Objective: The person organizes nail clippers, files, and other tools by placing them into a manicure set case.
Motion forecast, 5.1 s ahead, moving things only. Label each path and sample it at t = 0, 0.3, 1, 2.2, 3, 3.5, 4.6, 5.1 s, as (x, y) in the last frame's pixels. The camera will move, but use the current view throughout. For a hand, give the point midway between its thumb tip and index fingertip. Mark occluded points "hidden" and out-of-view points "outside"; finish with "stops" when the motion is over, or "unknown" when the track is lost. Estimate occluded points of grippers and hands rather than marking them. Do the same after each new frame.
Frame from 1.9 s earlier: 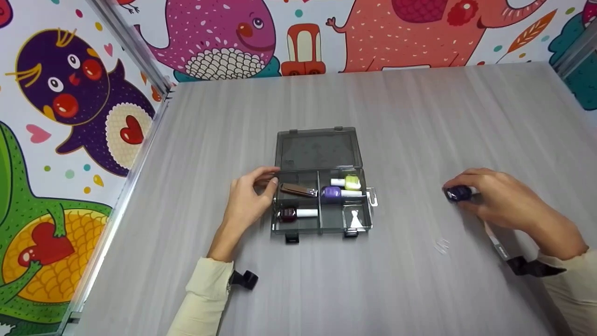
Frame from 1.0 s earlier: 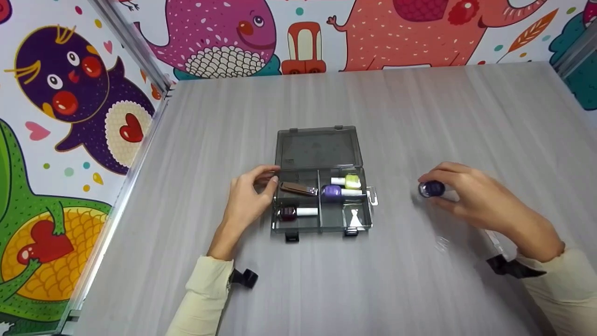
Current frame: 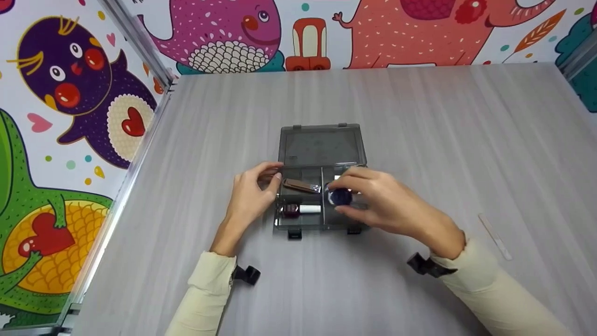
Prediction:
dark blue nail polish bottle: (341, 197) (321, 203) (297, 211) (296, 220) stops
right hand: (333, 204) (311, 210) (287, 217) (284, 223) (324, 200) (371, 194) (438, 240) (439, 253)

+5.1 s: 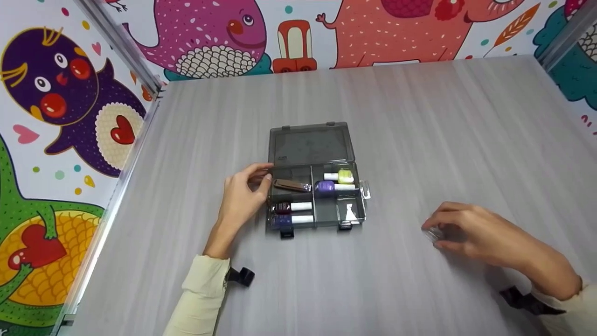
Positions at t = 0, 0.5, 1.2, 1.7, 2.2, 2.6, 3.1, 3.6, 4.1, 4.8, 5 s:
clear artificial nail tip: (431, 233) (427, 230) (398, 209) (365, 203) (355, 202) (354, 204) hidden hidden hidden hidden hidden
right hand: (428, 244) (424, 240) (398, 218) (367, 210) (356, 209) (358, 209) (380, 213) (412, 227) (428, 242) stops

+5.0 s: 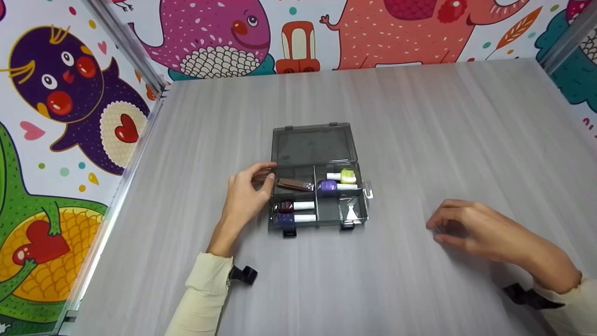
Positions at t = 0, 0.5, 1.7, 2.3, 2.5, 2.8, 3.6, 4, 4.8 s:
clear artificial nail tip: (435, 232) (434, 232) (388, 202) (355, 203) (352, 204) (352, 204) hidden hidden hidden
right hand: (431, 241) (430, 240) (387, 211) (356, 211) (354, 212) (354, 212) (370, 211) (404, 211) (449, 209)

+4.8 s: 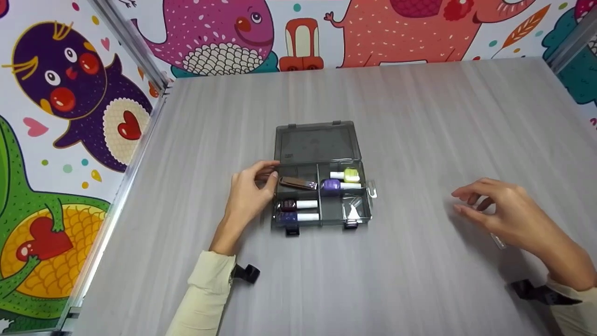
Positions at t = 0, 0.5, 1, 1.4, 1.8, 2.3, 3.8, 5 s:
nail file with white handle: (493, 235) (493, 235) (488, 218) (485, 216) (482, 216) (477, 215) (404, 185) (347, 198)
right hand: (454, 209) (474, 220) (478, 221) (478, 220) (477, 220) (476, 219) (399, 187) (342, 200)

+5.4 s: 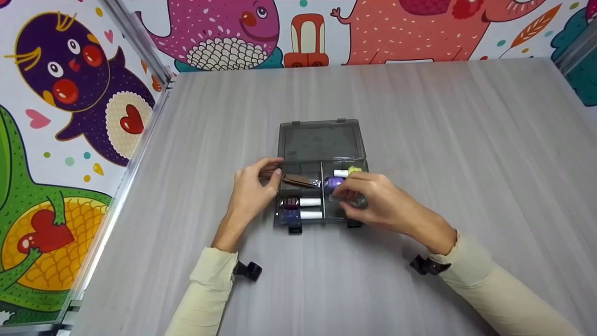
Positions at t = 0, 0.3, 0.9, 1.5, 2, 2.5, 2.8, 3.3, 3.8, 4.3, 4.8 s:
left hand: (281, 169) (281, 170) (281, 170) (274, 163) (277, 162) (276, 160) (276, 158) (274, 154) (276, 155) (274, 149) (270, 147)
right hand: (340, 205) (339, 208) (349, 190) (370, 160) (365, 160) (364, 160) (365, 159) (365, 155) (367, 151) (371, 143) (374, 146)

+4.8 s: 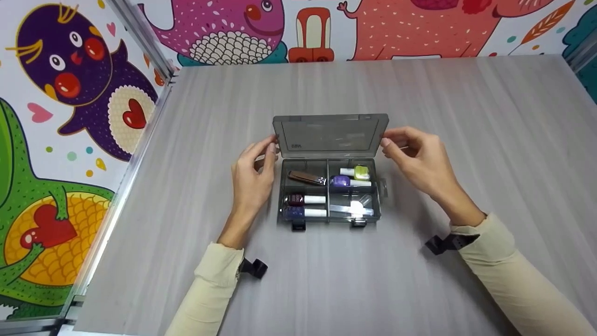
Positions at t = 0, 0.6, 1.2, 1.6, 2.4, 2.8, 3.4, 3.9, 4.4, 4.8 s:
translucent gray plastic case: (328, 170) (329, 181) (329, 187) stops
left hand: (275, 144) (275, 156) (276, 169) (277, 184) (279, 195) (279, 195) (322, 211) (349, 225) (352, 216) (352, 215)
right hand: (381, 144) (387, 157) (388, 173) (383, 194) (378, 209) (379, 207) (370, 219) (367, 222) stops

